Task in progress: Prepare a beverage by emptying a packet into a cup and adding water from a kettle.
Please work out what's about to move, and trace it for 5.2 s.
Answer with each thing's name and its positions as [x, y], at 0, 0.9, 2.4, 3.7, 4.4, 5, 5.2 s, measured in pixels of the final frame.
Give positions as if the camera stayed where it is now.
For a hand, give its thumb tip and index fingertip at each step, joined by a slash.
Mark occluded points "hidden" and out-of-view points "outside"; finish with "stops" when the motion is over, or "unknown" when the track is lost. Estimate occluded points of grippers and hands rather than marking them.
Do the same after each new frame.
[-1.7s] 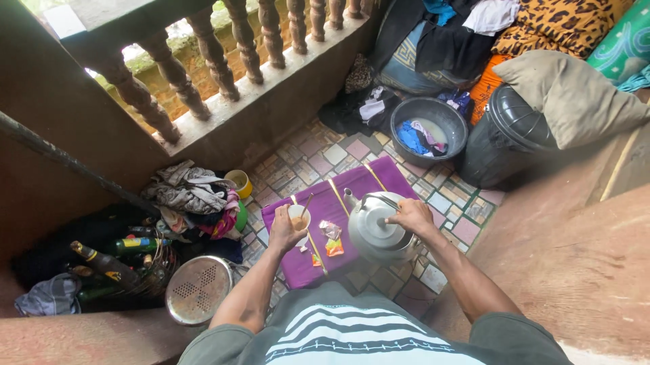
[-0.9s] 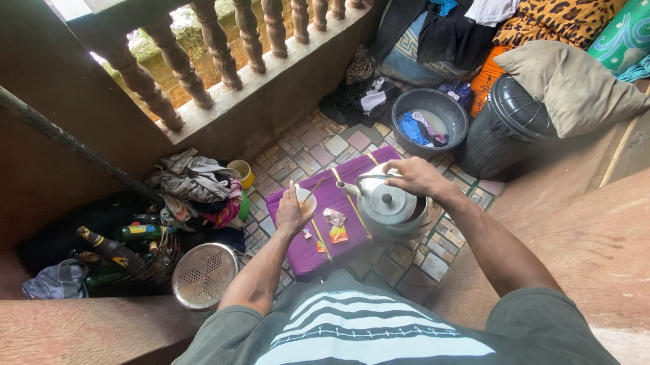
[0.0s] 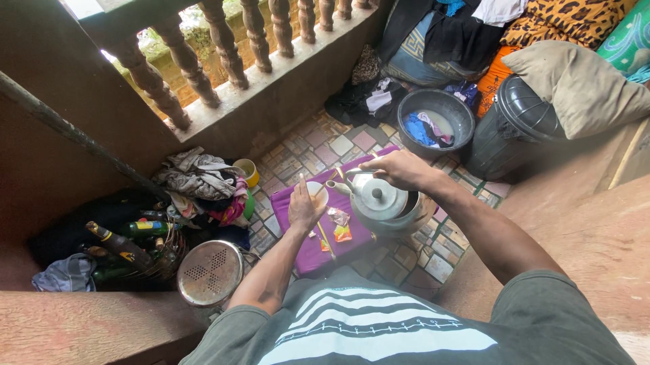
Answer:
silver metal kettle: [384, 203] [393, 203] [385, 193] [373, 213] [376, 207] stops
white cup with a spoon in it: [315, 197] [322, 200] [310, 207] [331, 219] stops
left hand: [327, 208]/[299, 174] [334, 212]/[312, 176] [323, 210]/[290, 188] [343, 226]/[313, 202] stops
right hand: [372, 177]/[358, 167] [366, 179]/[352, 177] [389, 165]/[403, 168] [379, 192]/[385, 195] [363, 222]/[368, 199] [368, 216]/[375, 194] [368, 217]/[375, 194]

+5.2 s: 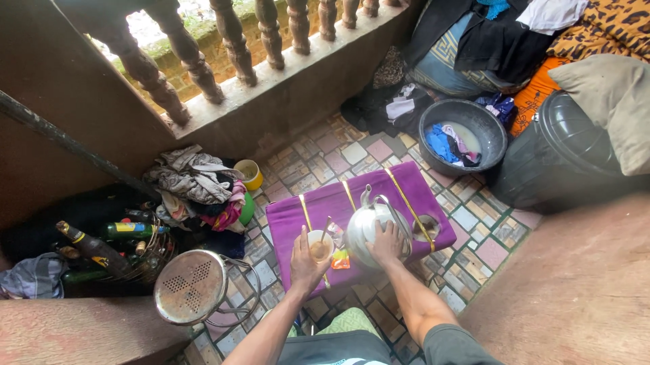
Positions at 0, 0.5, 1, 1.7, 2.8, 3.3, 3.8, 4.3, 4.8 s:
silver metal kettle: [377, 234] [377, 234] [377, 234] [377, 234] [378, 239] [373, 241] [378, 241] [375, 250] [379, 248]
white cup with a spoon in it: [318, 246] [320, 245] [321, 244] [322, 246] [313, 239] [314, 238] [301, 226] [285, 219] [297, 227]
left hand: [332, 258]/[301, 226] [334, 257]/[302, 225] [334, 255]/[304, 223] [335, 256]/[304, 225] [326, 250]/[297, 218] [326, 249]/[297, 218] [313, 239]/[281, 203] [297, 232]/[266, 196] [309, 239]/[281, 202]
right hand: [367, 244]/[377, 219] [363, 246]/[377, 220] [354, 234]/[373, 209] [368, 254]/[379, 218] [417, 228]/[424, 237] [376, 236]/[376, 247] [378, 236]/[381, 244] [382, 231]/[390, 220] [373, 214]/[364, 199]

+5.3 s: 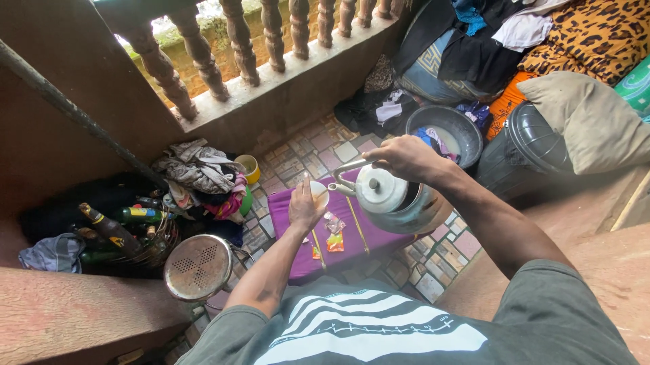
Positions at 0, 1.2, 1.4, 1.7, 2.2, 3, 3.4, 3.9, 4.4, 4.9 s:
right hand: [373, 167]/[365, 158] [370, 165]/[362, 157] [370, 166]/[362, 157] [369, 166]/[363, 158] [370, 165]/[360, 155] [374, 165]/[368, 157] [379, 167]/[372, 158] [380, 168]/[374, 160] [383, 168]/[376, 157] [423, 171]/[432, 167]

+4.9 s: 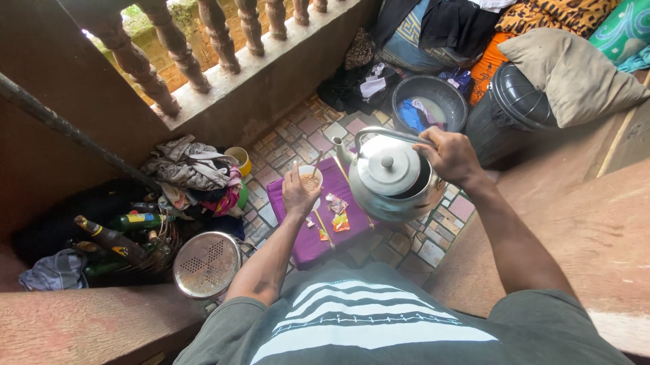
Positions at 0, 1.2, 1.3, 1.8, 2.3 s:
silver metal kettle: [392, 177] [381, 171] [380, 171] [382, 176] [382, 177]
white cup with a spoon in it: [308, 180] [325, 188] [326, 187] [324, 188] [329, 185]
left hand: [320, 189]/[293, 163] [338, 196]/[312, 170] [339, 196]/[312, 170] [338, 196]/[311, 172] [342, 194]/[315, 166]
right hand: [415, 145]/[422, 140] [393, 160]/[396, 164] [392, 160]/[393, 164] [391, 167]/[395, 170] [388, 178]/[407, 170]

